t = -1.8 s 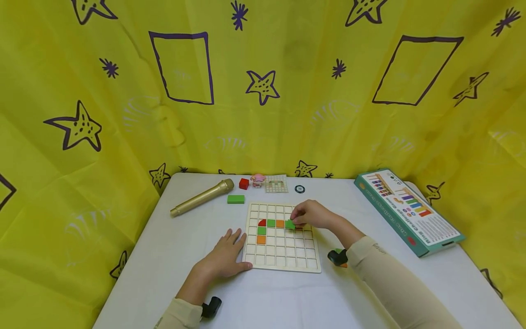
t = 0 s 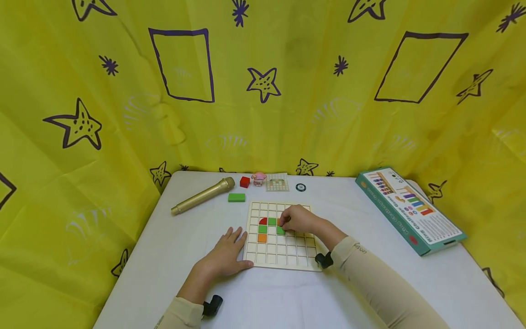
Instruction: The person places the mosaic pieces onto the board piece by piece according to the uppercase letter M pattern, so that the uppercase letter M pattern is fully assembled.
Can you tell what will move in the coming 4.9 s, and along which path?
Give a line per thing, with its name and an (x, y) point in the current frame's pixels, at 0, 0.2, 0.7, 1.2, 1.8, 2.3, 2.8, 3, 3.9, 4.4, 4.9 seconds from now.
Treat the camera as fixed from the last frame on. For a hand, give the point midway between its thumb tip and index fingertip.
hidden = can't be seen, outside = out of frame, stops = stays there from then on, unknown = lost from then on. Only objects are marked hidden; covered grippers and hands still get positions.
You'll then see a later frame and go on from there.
green square mosaic tile: (341, 251) (341, 251) (341, 251) (341, 251) (341, 251) (341, 251) (342, 250) (342, 251) (339, 247) (320, 234) (307, 230)
right hand: (285, 229) (282, 231) (282, 232) (299, 226) (323, 231) (337, 241) (343, 252) (344, 253) (344, 246) (327, 232) (314, 227)

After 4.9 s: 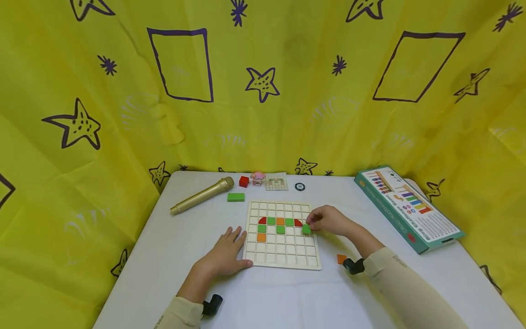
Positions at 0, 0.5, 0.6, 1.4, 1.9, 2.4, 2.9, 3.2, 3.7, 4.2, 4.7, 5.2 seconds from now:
orange square mosaic tile: (341, 259) (341, 259) (341, 259) (341, 259) (341, 259) (341, 259) (341, 259) (341, 258) (340, 258) (341, 257) (336, 250) (320, 240)
right hand: (313, 226) (306, 226) (306, 226) (306, 229) (320, 231) (333, 243) (342, 256) (344, 259) (343, 261) (342, 260) (340, 249) (323, 236)

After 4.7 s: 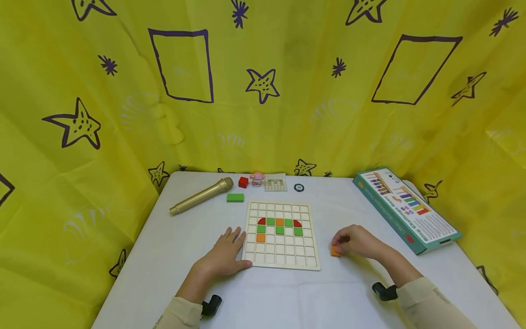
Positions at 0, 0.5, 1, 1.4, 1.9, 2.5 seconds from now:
orange square mosaic tile: (335, 250) (319, 240) (307, 237) (300, 238) stops
right hand: (339, 249) (323, 237) (310, 233) (304, 235) (302, 238) unknown

